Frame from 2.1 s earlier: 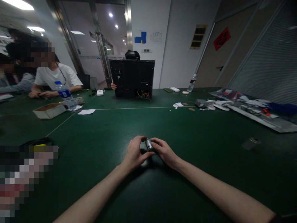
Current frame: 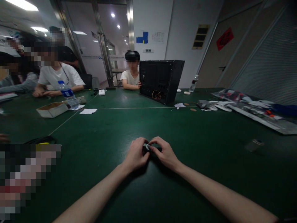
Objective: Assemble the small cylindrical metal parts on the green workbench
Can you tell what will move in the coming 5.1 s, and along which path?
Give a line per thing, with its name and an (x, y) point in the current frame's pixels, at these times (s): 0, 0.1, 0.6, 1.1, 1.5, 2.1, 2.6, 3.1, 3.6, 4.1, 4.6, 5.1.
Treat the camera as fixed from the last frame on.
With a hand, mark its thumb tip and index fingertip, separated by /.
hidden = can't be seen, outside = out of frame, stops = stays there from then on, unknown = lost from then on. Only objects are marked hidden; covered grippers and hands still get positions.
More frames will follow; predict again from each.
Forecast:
small metal cylinder: (147, 147) (148, 147) (148, 147) (149, 148) (154, 142) (235, 130) (235, 131) stops
left hand: (148, 152)/(149, 146) (148, 151)/(149, 146) (149, 152)/(149, 145) (150, 153)/(149, 140) (152, 152)/(148, 138) (152, 153)/(148, 139) (152, 156)/(150, 142) (150, 152)/(150, 149) stops
right hand: (151, 147)/(150, 146) (153, 145)/(151, 144) (156, 148)/(155, 147) (152, 150)/(149, 139) (152, 142)/(150, 138) (230, 128)/(235, 128) (219, 124)/(229, 120) (155, 150)/(153, 148) (155, 141)/(152, 140) (157, 139)/(156, 140) (155, 144)/(155, 141) (155, 145)/(154, 140)

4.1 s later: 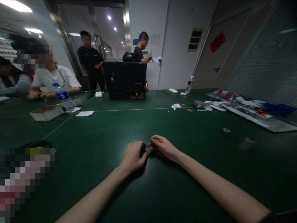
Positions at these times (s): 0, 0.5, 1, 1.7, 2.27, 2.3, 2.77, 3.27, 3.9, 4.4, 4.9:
tiny metal nut: (151, 142) (150, 143) (151, 144) (151, 141) (151, 142) (151, 142) (163, 127) hidden hidden hidden hidden
right hand: (153, 140)/(152, 141) (152, 146)/(151, 142) (152, 147)/(151, 142) (153, 140)/(151, 140) (153, 143)/(152, 141) (153, 143)/(152, 141) (165, 129)/(164, 127) (234, 123)/(233, 121) (228, 129)/(227, 128) stops

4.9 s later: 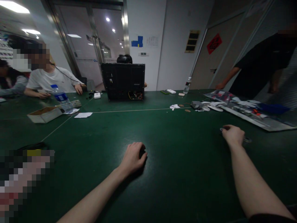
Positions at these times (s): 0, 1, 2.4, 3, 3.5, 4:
large metal cylinder: (247, 142) hidden (146, 151) (146, 150) (148, 149) (148, 147)
left hand: (146, 154)/(146, 151) (146, 153)/(146, 151) (139, 142)/(143, 145) (140, 145)/(143, 145) (148, 152)/(146, 145) (148, 152)/(146, 143)

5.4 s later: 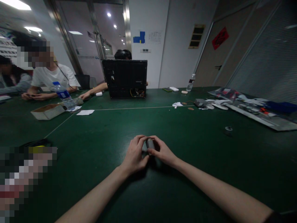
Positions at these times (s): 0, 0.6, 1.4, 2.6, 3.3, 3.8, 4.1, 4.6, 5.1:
left hand: (146, 155)/(149, 140) (151, 151)/(148, 139) (149, 154)/(148, 142) stops
right hand: (148, 151)/(147, 140) (151, 146)/(148, 138) (149, 155)/(147, 140) (147, 158)/(147, 141) stops

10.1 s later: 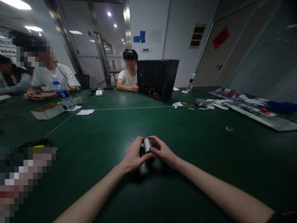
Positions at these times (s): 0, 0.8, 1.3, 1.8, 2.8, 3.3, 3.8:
large metal cylinder: (148, 146) (147, 148) (148, 149) (146, 145) (146, 147) (224, 112) hidden
left hand: (152, 153)/(149, 143) (149, 152)/(148, 144) (151, 155)/(153, 148) (148, 149)/(148, 142) (146, 152)/(146, 138) stops
right hand: (149, 149)/(147, 140) (153, 153)/(148, 140) (151, 145)/(151, 146) (152, 145)/(150, 146) (148, 151)/(146, 144) (215, 112)/(221, 109) unknown

